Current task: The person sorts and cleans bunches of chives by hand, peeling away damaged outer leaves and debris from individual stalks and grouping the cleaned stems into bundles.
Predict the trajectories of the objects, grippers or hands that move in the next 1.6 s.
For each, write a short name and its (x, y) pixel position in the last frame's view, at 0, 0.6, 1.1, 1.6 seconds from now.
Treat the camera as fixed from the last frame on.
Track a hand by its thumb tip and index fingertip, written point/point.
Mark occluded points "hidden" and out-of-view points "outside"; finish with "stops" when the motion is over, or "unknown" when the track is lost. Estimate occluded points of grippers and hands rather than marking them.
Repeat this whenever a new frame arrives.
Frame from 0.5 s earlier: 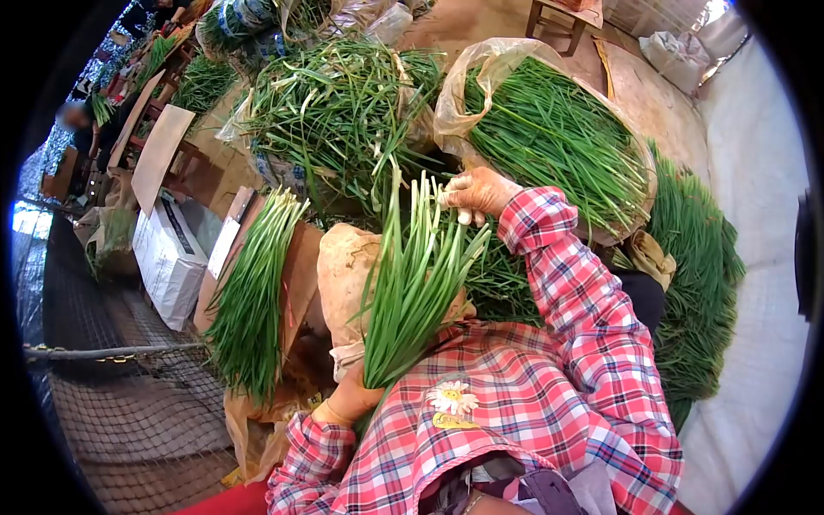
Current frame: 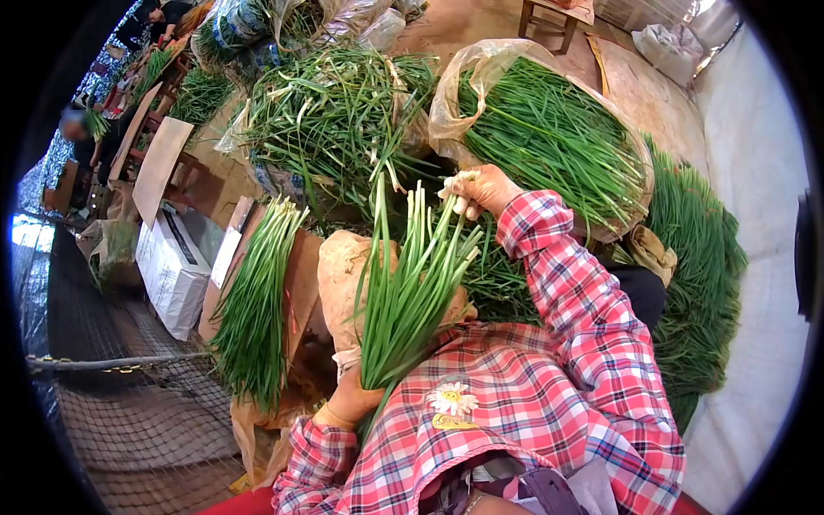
bunch of green chives with pale stems: (407, 291) (332, 287) (337, 273) (446, 173)
left hand: (398, 388)/(393, 356) (345, 386)/(352, 366) (357, 363)/(358, 335) (442, 282)/(421, 230)
right hand: (449, 177)/(448, 189) (492, 209)/(489, 186) (449, 343)/(434, 342) (541, 210)/(445, 184)

